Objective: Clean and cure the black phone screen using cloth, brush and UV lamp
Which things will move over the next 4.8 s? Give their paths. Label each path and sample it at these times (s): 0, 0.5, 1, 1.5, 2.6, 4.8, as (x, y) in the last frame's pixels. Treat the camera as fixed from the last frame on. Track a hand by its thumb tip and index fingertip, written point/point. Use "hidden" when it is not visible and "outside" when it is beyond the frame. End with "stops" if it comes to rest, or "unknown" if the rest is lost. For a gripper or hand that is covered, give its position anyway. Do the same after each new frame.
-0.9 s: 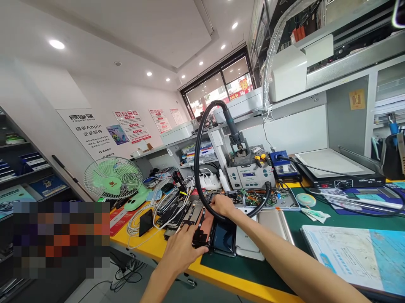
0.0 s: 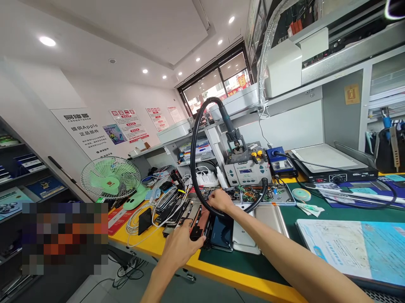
stack of phone screens with copper-backed top: (201, 223) (201, 224) (203, 220) (205, 218) (205, 217) (203, 210)
left hand: (202, 236)/(193, 225) (201, 237)/(195, 228) (204, 227)/(199, 222) (205, 230)/(202, 225) (204, 224)/(201, 218) (204, 216)/(201, 211)

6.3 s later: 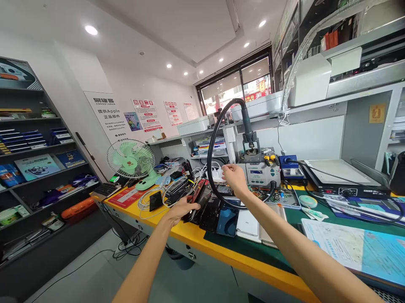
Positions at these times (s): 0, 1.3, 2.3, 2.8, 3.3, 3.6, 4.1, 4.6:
stack of phone screens with copper-backed top: (196, 202) (220, 249) (236, 235) (234, 228) (226, 231) (224, 233) (222, 235) (220, 236)
gray-backed phone screen with white sticker: hidden hidden (249, 252) (260, 243) (283, 247) (286, 247) stops
left hand: (199, 201)/(198, 199) (228, 270)/(212, 234) (240, 259)/(220, 218) (239, 239)/(222, 212) (233, 236)/(216, 213) (233, 238)/(216, 216) (230, 238)/(216, 219) (226, 239)/(214, 219)
right hand: (222, 165)/(223, 165) (224, 252)/(215, 250) (247, 250)/(238, 249) (264, 243)/(260, 244) (294, 247)/(293, 255) (297, 246)/(293, 252) (300, 246)/(292, 248) (298, 248)/(291, 249)

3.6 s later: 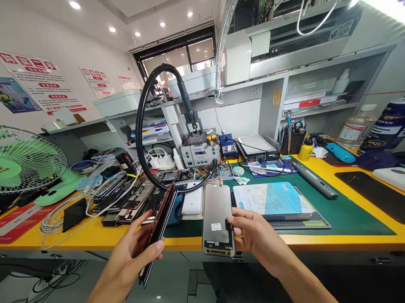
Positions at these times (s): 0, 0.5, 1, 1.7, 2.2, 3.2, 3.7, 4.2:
stack of phone screens with copper-backed top: (159, 229) (157, 233) (155, 234) (152, 237) (151, 238) (183, 223) stops
gray-backed phone screen with white sticker: (218, 220) (218, 219) (218, 221) (217, 228) (206, 227) hidden hidden hidden
left hand: (166, 233)/(153, 211) (162, 235)/(153, 215) (158, 237)/(150, 216) (158, 240)/(153, 217) (149, 241)/(158, 229) (187, 227)/(174, 209) (192, 232)/(176, 209) (190, 231)/(177, 209)
right hand: (226, 216)/(224, 221) (228, 215)/(222, 219) (226, 217)/(221, 220) (226, 222)/(219, 221) (211, 219)/(206, 223) (191, 218)/(187, 227) (194, 220)/(189, 230) (197, 220)/(188, 229)

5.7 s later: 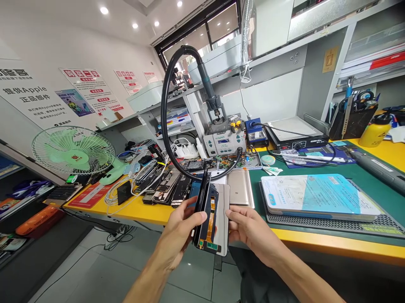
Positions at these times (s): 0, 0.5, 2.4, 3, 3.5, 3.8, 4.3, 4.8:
stack of phone screens with copper-backed top: (201, 209) (202, 209) (212, 207) (228, 208) (214, 215) (210, 215) (208, 214) (208, 218)
phone screen with orange flex cable: (215, 219) (216, 220) (318, 192) stops
left hand: (207, 211)/(202, 197) (207, 213)/(202, 200) (219, 207)/(206, 195) (237, 214)/(222, 194) (219, 218)/(215, 202) (215, 219)/(211, 204) (212, 220)/(209, 205) (214, 222)/(210, 205)
right hand: (222, 207)/(215, 213) (218, 211)/(218, 220) (320, 174)/(324, 158) (251, 206)/(242, 199) (234, 216)/(225, 225) (233, 219)/(229, 227) (232, 219)/(224, 223) (224, 230)/(218, 227)

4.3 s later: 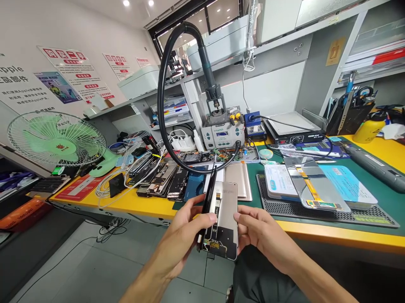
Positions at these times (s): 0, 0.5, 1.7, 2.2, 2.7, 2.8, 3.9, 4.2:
stack of phone screens with copper-backed top: (207, 206) (207, 210) (211, 212) (216, 213) (226, 223) (226, 224) (222, 227) (222, 227)
silver-backed phone screen with black lower section: (222, 220) (223, 224) (319, 182) (323, 180) stops
left hand: (212, 212)/(208, 197) (213, 214)/(209, 197) (212, 208)/(201, 195) (217, 208)/(206, 195) (230, 227)/(221, 203) (230, 228)/(221, 204) (225, 228)/(218, 206) (226, 228)/(218, 206)
right hand: (232, 211)/(223, 214) (224, 222)/(217, 219) (326, 170)/(320, 159) (316, 172)/(316, 179) (236, 210)/(243, 190) (237, 210)/(242, 190) (225, 215)/(218, 214) (224, 216)/(219, 214)

